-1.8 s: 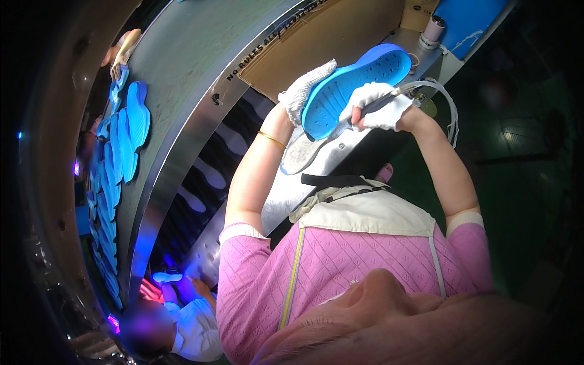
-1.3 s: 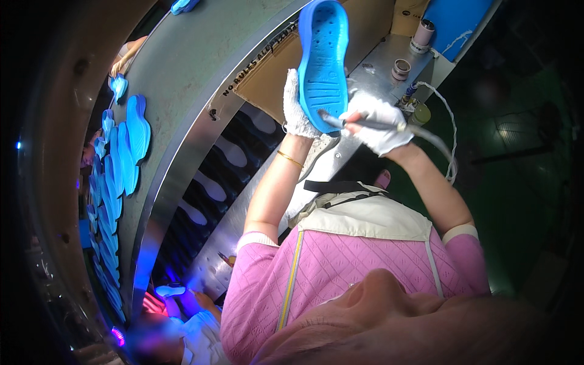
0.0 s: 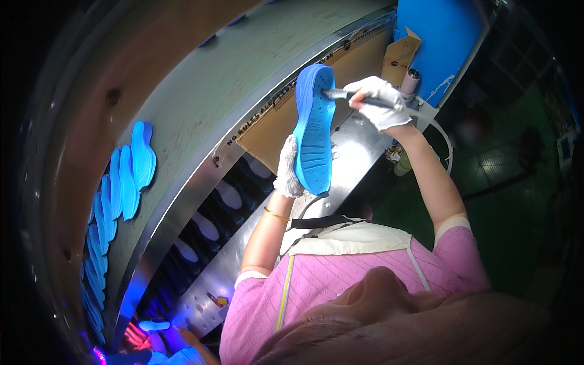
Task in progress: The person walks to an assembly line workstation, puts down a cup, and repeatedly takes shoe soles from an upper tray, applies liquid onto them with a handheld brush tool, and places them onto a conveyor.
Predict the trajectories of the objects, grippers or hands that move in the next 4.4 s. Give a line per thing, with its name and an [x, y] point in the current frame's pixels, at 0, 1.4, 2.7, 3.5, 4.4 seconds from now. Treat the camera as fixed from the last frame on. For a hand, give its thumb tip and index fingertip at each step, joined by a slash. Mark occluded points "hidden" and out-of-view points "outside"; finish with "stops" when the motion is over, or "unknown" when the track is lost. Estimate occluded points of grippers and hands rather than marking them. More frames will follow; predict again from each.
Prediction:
brush tool with black handle and hose: [363, 99] [389, 150] [346, 185] [360, 202] [356, 204]
blue shoe sole: [315, 130] outside hidden hidden hidden
blue shoe sole: [142, 155] [148, 147] [322, 203] [306, 180] [274, 150]
left hand: [291, 136]/[322, 132] [162, 191]/[158, 180] [270, 171]/[313, 162] [267, 177]/[318, 163] [215, 173]/[300, 114]
right hand: [357, 102]/[358, 101] [388, 154]/[387, 141] [337, 186]/[340, 175] [347, 209]/[350, 201] [348, 215]/[350, 208]

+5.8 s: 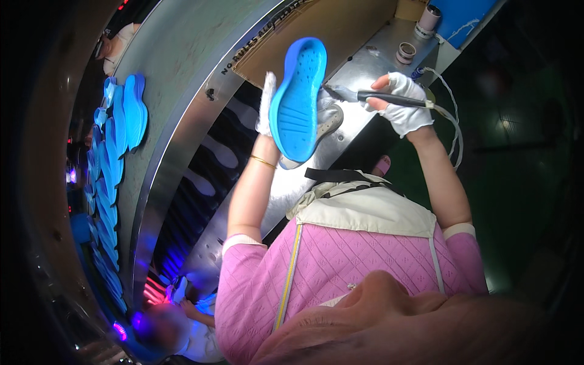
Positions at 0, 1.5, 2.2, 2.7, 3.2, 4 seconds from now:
brush tool with black handle and hose: [376, 97] [365, 149] [372, 134] [361, 143] [378, 126] [362, 110]
blue shoe sole: [298, 99] [313, 81] [300, 76] [327, 71] [348, 99] [311, 86]
left hand: [269, 75]/[312, 79] [276, 100]/[323, 76] [256, 91]/[310, 61] [278, 69]/[329, 67] [326, 77]/[341, 89] [265, 91]/[312, 86]
right hand: [369, 102]/[375, 89] [350, 149]/[353, 142] [359, 142]/[360, 131] [347, 151]/[348, 148] [366, 144]/[365, 141] [354, 118]/[354, 118]

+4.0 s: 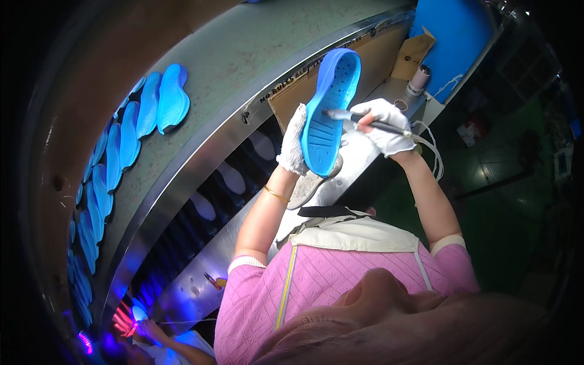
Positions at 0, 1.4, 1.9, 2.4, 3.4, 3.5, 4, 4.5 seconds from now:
brush tool with black handle and hose: [370, 122] [412, 103] [374, 131] [396, 140] [364, 171] [362, 176] [371, 174] [366, 173]
blue shoe sole: [328, 111] outside outside outside hidden hidden hidden hidden
blue shoe sole: [172, 98] [172, 98] [185, 101] [259, 146] [333, 172] [331, 172] [324, 157] [283, 134]
left hand: [300, 105]/[332, 108] [232, 89]/[228, 50] [171, 152]/[168, 143] [175, 86]/[192, 122] [294, 136]/[336, 134] [292, 133]/[336, 133] [295, 153]/[332, 145] [245, 153]/[298, 107]
right hand: [364, 129]/[365, 127] [406, 107]/[411, 100] [369, 133]/[370, 125] [386, 141]/[393, 133] [348, 174]/[350, 166] [350, 178]/[355, 170] [360, 178]/[360, 171] [353, 181]/[350, 176]

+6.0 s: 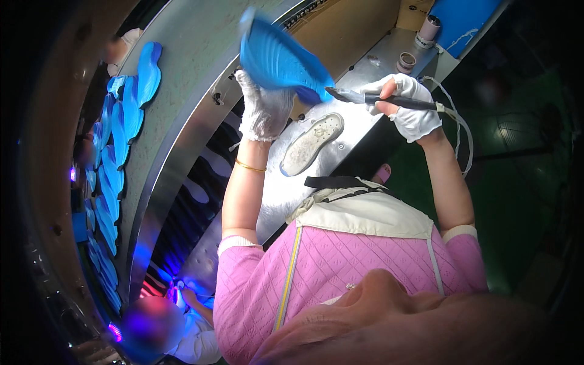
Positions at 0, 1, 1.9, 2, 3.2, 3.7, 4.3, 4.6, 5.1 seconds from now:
brush tool with black handle and hose: [387, 99] [360, 147] [363, 152] [366, 143] [375, 135] [412, 89] [363, 134] [399, 73] [473, 96]
blue shoe sole: [285, 64] [314, 105] [301, 79] [300, 77] [356, 100] [354, 98] [315, 86] [324, 67] outside
left hand: [294, 85]/[290, 71] [278, 92]/[318, 77] [274, 105]/[320, 76] [272, 104]/[318, 74] [335, 83]/[346, 94] [323, 83]/[365, 102] [267, 99]/[306, 96] [282, 67]/[323, 68] outside
right hand: [375, 107]/[380, 98] [347, 151]/[346, 142] [349, 154]/[348, 149] [353, 148]/[351, 145] [363, 156]/[363, 152] [391, 94]/[392, 88] [352, 139]/[351, 137] [385, 78]/[389, 74] [461, 93]/[469, 89]

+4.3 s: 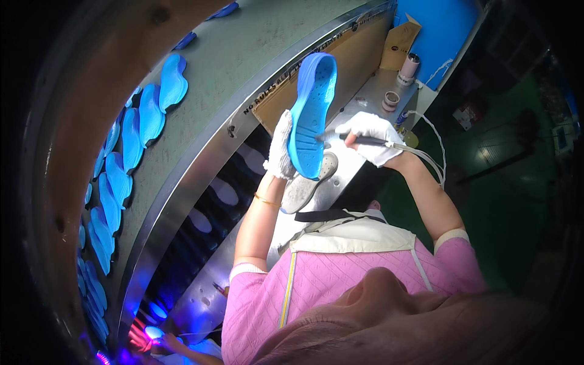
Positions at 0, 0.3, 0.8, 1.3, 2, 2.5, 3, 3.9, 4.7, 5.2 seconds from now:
brush tool with black handle and hose: [361, 140] [384, 91] [443, 106] [422, 94] [447, 82] [435, 81] [431, 67] [452, 84] [468, 65] [453, 81]
blue shoe sole: [312, 115] [319, 99] outside outside outside hidden hidden hidden hidden hidden
blue shoe sole: [172, 83] [172, 83] [172, 83] [172, 83] outside [387, 136] [400, 116] [356, 74] [305, 5] [371, 36]
left hand: [284, 114]/[313, 114] [295, 90]/[326, 94] outside [222, 85]/[206, 61] outside [318, 61]/[378, 61] [349, 66]/[380, 70] [323, 26]/[374, 56] outside outside/[377, 19]
right hand: [353, 145]/[352, 141] [374, 96]/[377, 92] [433, 105]/[439, 101] [416, 96]/[419, 90] [441, 82]/[440, 76] [423, 83]/[425, 72] [412, 66]/[416, 57] [442, 89]/[439, 80] [466, 73]/[464, 70] [451, 98]/[455, 86]

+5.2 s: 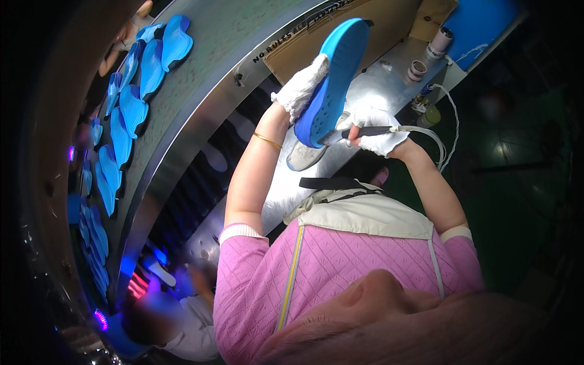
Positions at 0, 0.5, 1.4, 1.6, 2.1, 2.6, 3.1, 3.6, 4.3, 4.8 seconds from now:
brush tool with black handle and hose: [361, 132] [373, 112] [376, 121] [360, 143] [359, 159] [361, 153] [366, 140] [361, 144] [401, 126] [392, 110]
blue shoe sole: [333, 84] [329, 88] [340, 121] [329, 116] [319, 108] [331, 89] [313, 87] [333, 82] [366, 108] [349, 108]
left hand: [325, 59]/[338, 72] [325, 60]/[335, 77] [305, 99]/[339, 96] [295, 96]/[331, 86] [282, 88]/[324, 78] [290, 103]/[334, 85] [273, 103]/[319, 73] [288, 81]/[326, 77] [351, 83]/[359, 94] [312, 98]/[352, 101]
right hand: [356, 142]/[357, 138] [364, 120]/[366, 117] [356, 119]/[361, 109] [347, 139]/[349, 130] [348, 157]/[348, 150] [351, 154]/[353, 146] [356, 143]/[359, 139] [354, 154]/[356, 150] [388, 142]/[390, 137] [385, 115]/[386, 111]

